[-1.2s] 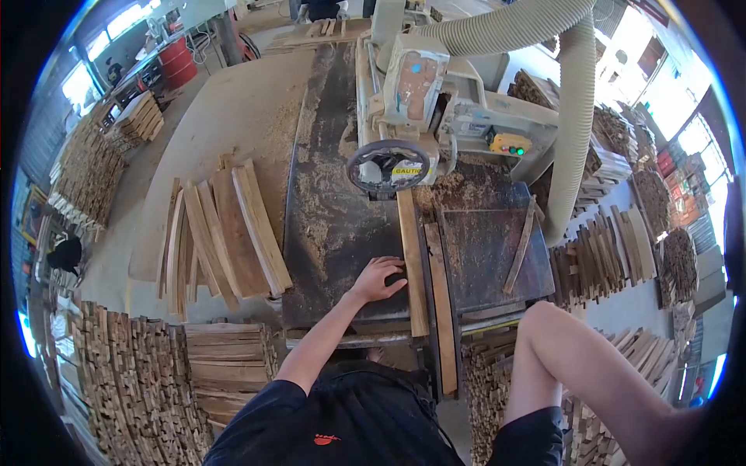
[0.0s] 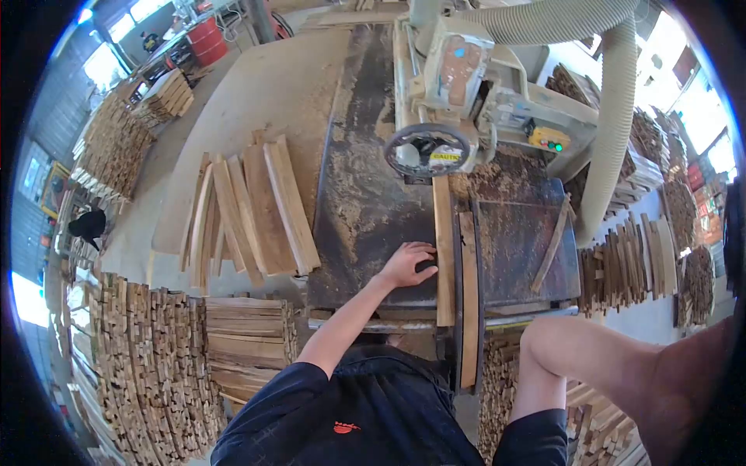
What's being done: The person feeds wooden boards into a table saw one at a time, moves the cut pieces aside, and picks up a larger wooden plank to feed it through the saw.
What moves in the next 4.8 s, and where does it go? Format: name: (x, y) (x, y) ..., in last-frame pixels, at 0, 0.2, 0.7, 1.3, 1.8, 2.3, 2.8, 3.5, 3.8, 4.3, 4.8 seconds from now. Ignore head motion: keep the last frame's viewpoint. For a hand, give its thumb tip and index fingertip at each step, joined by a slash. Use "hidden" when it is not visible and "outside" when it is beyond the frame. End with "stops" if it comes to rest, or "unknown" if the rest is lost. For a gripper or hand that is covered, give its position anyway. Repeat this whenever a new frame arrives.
left hand: (435, 269)/(432, 259) (436, 270)/(433, 259) (436, 272)/(433, 260) (435, 272)/(430, 261) (435, 272)/(431, 261) (434, 272)/(431, 261) (435, 272)/(432, 261) (436, 271)/(433, 259) (435, 272)/(432, 260) (445, 271)/(438, 243) (443, 277)/(435, 245)

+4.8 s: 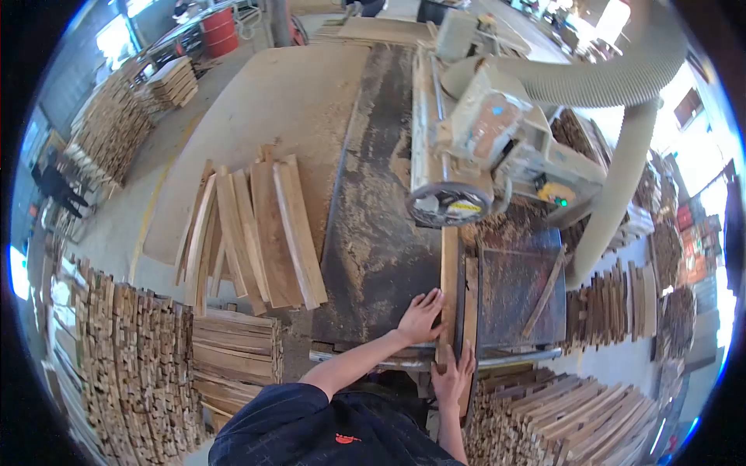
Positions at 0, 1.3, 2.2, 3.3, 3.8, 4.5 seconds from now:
left hand: (445, 322)/(442, 292) (442, 328)/(444, 295) (444, 330)/(446, 301) (442, 325)/(447, 300) (443, 329)/(445, 312) (443, 326)/(447, 301)

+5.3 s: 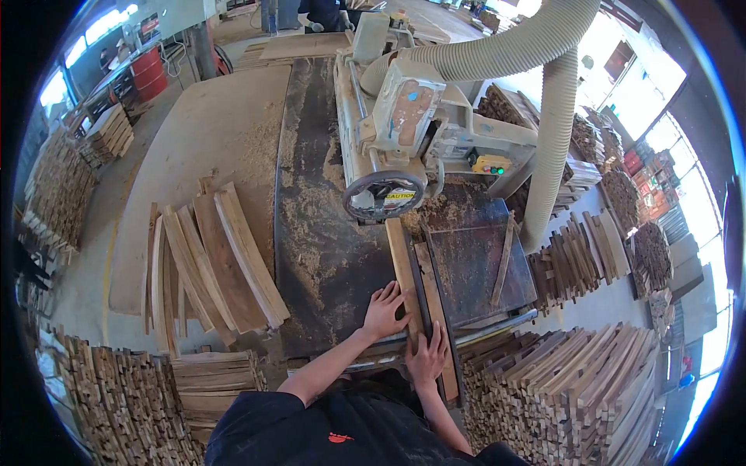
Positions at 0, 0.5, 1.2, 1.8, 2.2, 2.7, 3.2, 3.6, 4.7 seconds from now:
light brown wooden board: (404, 280) (405, 279) (404, 267) (388, 254) (388, 252) (389, 237) hidden hidden (273, 82)
pale wooden strip: (244, 261) (244, 261) (244, 261) (244, 261) (244, 261) (239, 249) (313, 265) (334, 260) hidden
thin tan wooden slat: (256, 254) (256, 254) (256, 254) (256, 254) (256, 254) (253, 253) (289, 256) (285, 243) (257, 276)
left hand: (410, 314)/(406, 288) (412, 313)/(407, 289) (400, 256)/(395, 235) (401, 257)/(391, 239) (393, 243)/(391, 231) (263, 279)/(243, 271) (327, 305)/(316, 295) (313, 284)/(285, 266) (288, 335)/(273, 316)
right hand: (413, 341)/(422, 336) (413, 341)/(423, 336) (409, 317)/(393, 324) (406, 306)/(408, 318) (400, 282)/(398, 293) (397, 250)/(389, 262) (342, 356)/(339, 359) (344, 328)/(346, 336) (289, 313)/(292, 306)

